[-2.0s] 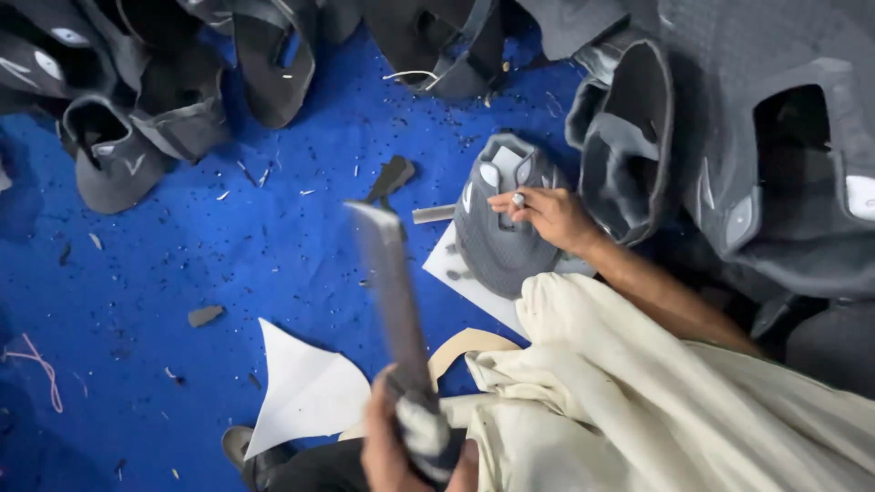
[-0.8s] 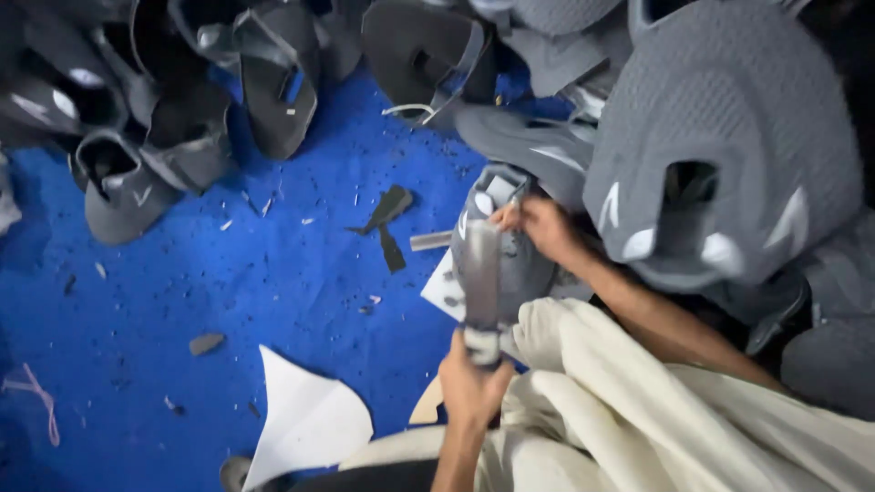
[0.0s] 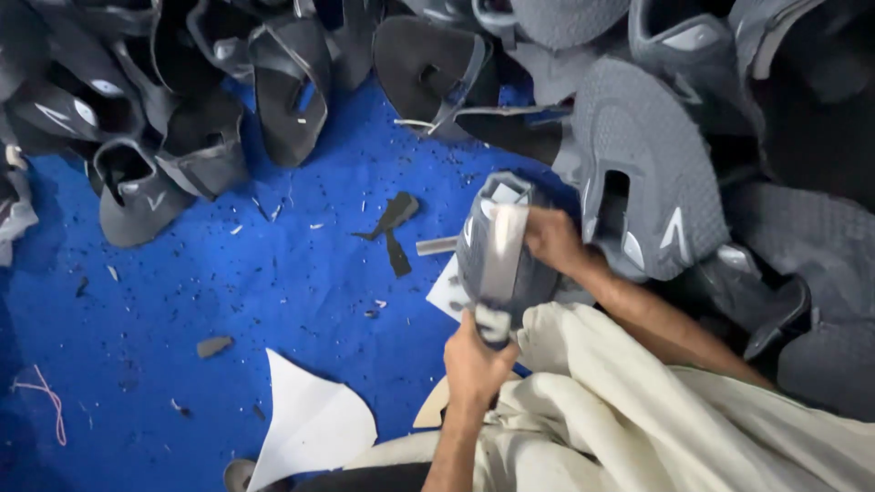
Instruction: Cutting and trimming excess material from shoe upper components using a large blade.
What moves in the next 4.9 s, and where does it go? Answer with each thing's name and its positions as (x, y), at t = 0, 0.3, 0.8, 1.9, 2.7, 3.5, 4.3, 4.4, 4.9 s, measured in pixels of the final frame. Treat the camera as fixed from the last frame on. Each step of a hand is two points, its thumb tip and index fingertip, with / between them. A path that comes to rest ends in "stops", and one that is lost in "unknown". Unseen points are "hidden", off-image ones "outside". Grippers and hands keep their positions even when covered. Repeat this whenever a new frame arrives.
flat metal blade with wrapped handle: (500, 271) (459, 312) (500, 244) (376, 322) (470, 280) (418, 305) (468, 380) stops
small metal hole punch: (524, 190) (527, 180) hidden (496, 213) hidden (498, 178) (555, 180) (547, 179) (566, 166)
left hand: (512, 341)/(485, 324) (494, 371)/(470, 360) (509, 326)/(481, 301) (465, 379)/(424, 369) (487, 349)/(459, 337) (469, 362)/(438, 360) (464, 343)/(424, 323) (475, 260)/(439, 252) (425, 164)/(389, 132)
right hand: (517, 219)/(506, 211) (521, 176)/(517, 184) (521, 194)/(512, 191) (488, 211)/(483, 215) (488, 230)/(479, 227) (490, 168)/(489, 176) (545, 178)/(540, 169) (539, 183)/(539, 170) (549, 172)/(534, 161)

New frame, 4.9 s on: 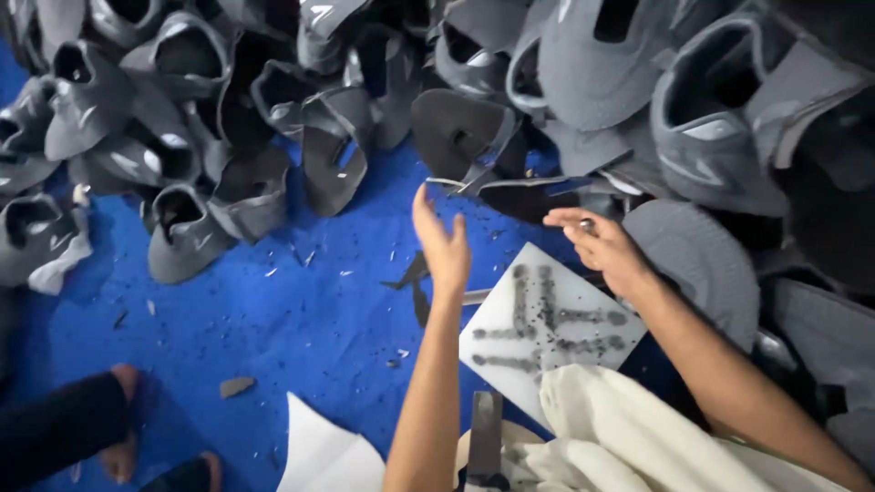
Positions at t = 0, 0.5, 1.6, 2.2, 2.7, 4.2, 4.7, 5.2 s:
flat metal blade with wrapped handle: (485, 437) (485, 437) (485, 437) (486, 430) (486, 426) (517, 359) outside (447, 390)
small metal hole punch: (585, 225) hidden hidden hidden (566, 249) (544, 287) (536, 287) (538, 278)
gray shoe upper: (544, 200) (549, 200) (534, 276) (531, 295) (531, 308) stops
gray shoe upper: (468, 139) (375, 321) (377, 351) stops
left hand: (450, 219)/(418, 189) (406, 355)/(390, 338) (493, 335)/(514, 302) (524, 404)/(527, 371) (494, 481)/(462, 441) (530, 427)/(501, 407) (518, 435)/(479, 425) (505, 442)/(468, 431)
right hand: (568, 231)/(553, 219) (560, 196)/(547, 163) (591, 307)/(553, 279) (555, 300)/(549, 296) (557, 257)/(547, 257) (536, 293)/(527, 289) (535, 289)/(522, 285) (534, 260)/(530, 266)

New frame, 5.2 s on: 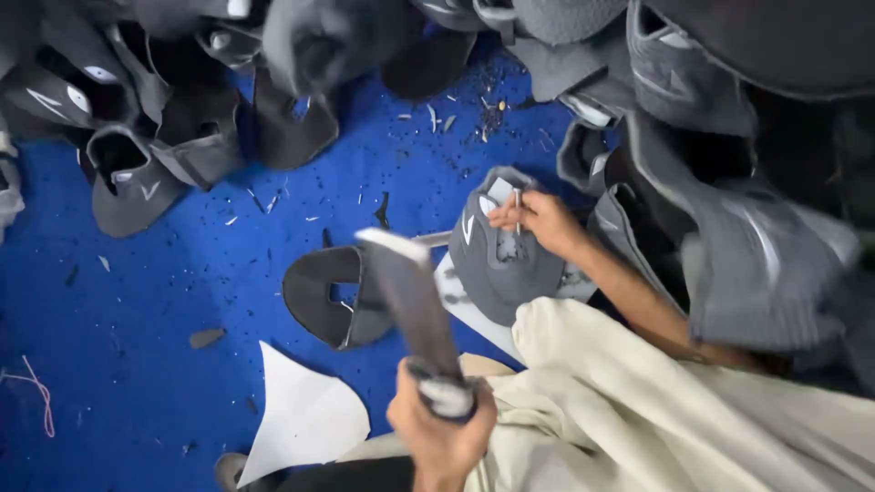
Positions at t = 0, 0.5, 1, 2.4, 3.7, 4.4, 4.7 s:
flat metal blade with wrapped handle: (417, 321) (461, 286) (497, 258) (470, 291) (407, 293) (375, 444) (458, 301)
small metal hole punch: (518, 210) (536, 163) hidden hidden (496, 169) (499, 160) (522, 147)
left hand: (480, 371)/(441, 362) (497, 354)/(470, 340) (511, 330)/(483, 310) (487, 354)/(459, 342) (479, 347)/(433, 334) (468, 333)/(434, 327) (480, 366)/(452, 347)
right hand: (515, 191)/(510, 197) (524, 170)/(517, 177) (519, 195)/(508, 189) (494, 236)/(478, 229) (489, 162)/(487, 170) (493, 166)/(488, 167) (521, 141)/(511, 147)

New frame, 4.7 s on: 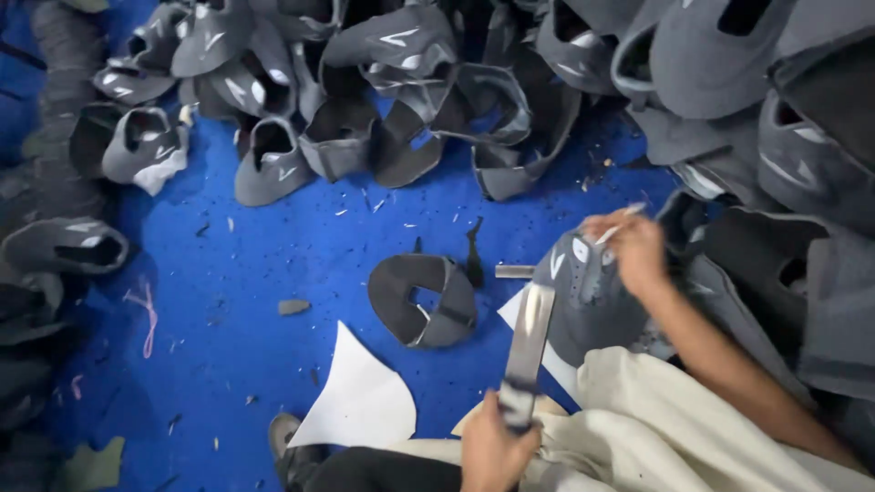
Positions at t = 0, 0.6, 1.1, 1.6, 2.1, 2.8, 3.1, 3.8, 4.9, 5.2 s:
flat metal blade with wrapped handle: (526, 353) (519, 387) (513, 418) (513, 418) (513, 418) (513, 418) (513, 418) (523, 406) (557, 354) (501, 367)
small metal hole punch: (618, 225) (650, 232) (658, 229) (604, 267) (614, 281) (629, 302) (636, 312) (633, 276) (607, 289) (604, 282)
gray shoe upper: (588, 294) (608, 294) (564, 306) hidden hidden hidden hidden hidden hidden hidden
gray shoe upper: (422, 299) (422, 299) (422, 299) (422, 299) (539, 269) (598, 219) (590, 288) (597, 290) stops
left hand: (530, 425)/(505, 398) (573, 254)/(555, 242) (545, 290)/(522, 257) (367, 251)/(336, 225) (534, 358)/(552, 333) (544, 246)/(557, 223) (543, 341)/(564, 320) (526, 451)/(522, 396) (557, 420)/(535, 395) (542, 439)/(507, 416)
right hand: (618, 220)/(607, 223) (634, 230)/(633, 221) (645, 228)/(630, 226) (592, 270)/(582, 271) (599, 291)/(580, 273) (647, 228)/(629, 191) (649, 321)/(622, 277) (624, 283)/(619, 270) (599, 297)/(585, 288) (597, 270)/(595, 275)

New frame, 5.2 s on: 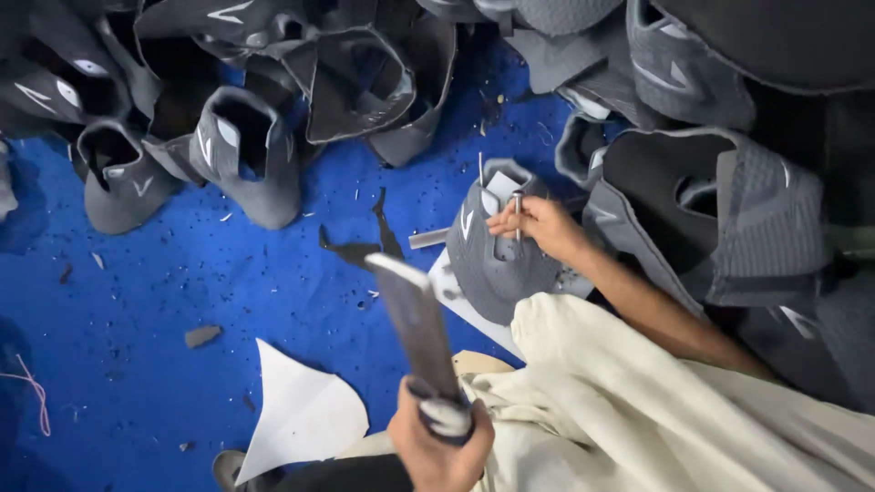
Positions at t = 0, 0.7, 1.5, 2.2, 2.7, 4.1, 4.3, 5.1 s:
flat metal blade with wrapped handle: (421, 342) (428, 299) (399, 452) (391, 444) (426, 309) (325, 341) (447, 340) (421, 286)
small metal hole punch: (518, 216) (517, 192) (518, 186) (509, 175) (486, 208) (495, 192) (488, 222) (496, 159)
left hand: (480, 397)/(441, 386) (484, 367)/(451, 361) (481, 387)/(437, 372) (478, 357)/(432, 347) (474, 374)/(445, 368) (463, 363)/(430, 363) (474, 343)/(450, 341) (473, 340)/(441, 338)
right hand: (509, 206)/(508, 211) (514, 181)/(505, 194) (511, 189)/(505, 194) (505, 180)/(501, 186) (487, 196)/(483, 199) (486, 185)/(481, 192) (485, 213)/(475, 210) (489, 163)/(486, 168)

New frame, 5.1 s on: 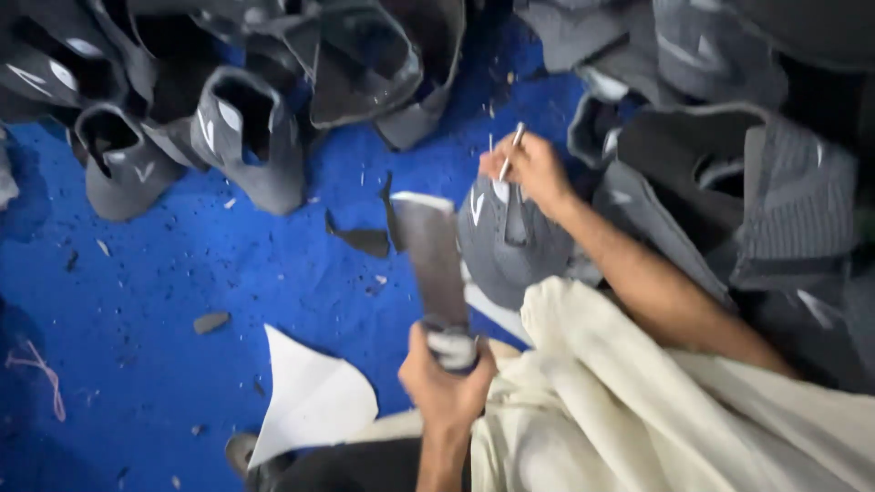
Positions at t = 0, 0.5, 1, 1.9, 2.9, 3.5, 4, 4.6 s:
flat metal blade with wrapped handle: (435, 280) (466, 287) (466, 314) (468, 366) stops
small metal hole punch: (510, 153) (514, 177) (576, 140) (595, 153) hidden hidden hidden (538, 210)
gray shoe upper: (514, 235) (514, 235) (519, 226) outside hidden hidden hidden hidden
gray shoe upper: (365, 68) (365, 68) (365, 68) (365, 68) (445, 277) (526, 204) (526, 219) (521, 229)
left hand: (486, 336)/(453, 334) (489, 353)/(462, 330) (493, 181)/(474, 176) (322, 152)/(255, 145) (443, 300)/(406, 282) (484, 231)/(511, 198) (517, 301)/(525, 266) (487, 437)/(447, 394)
right hand: (503, 157)/(500, 163) (516, 173)/(504, 168) (563, 153)/(551, 150) (582, 144)/(562, 142) (498, 266)/(496, 247) (582, 192)/(541, 157) (567, 274)/(540, 238) (526, 210)/(525, 210)

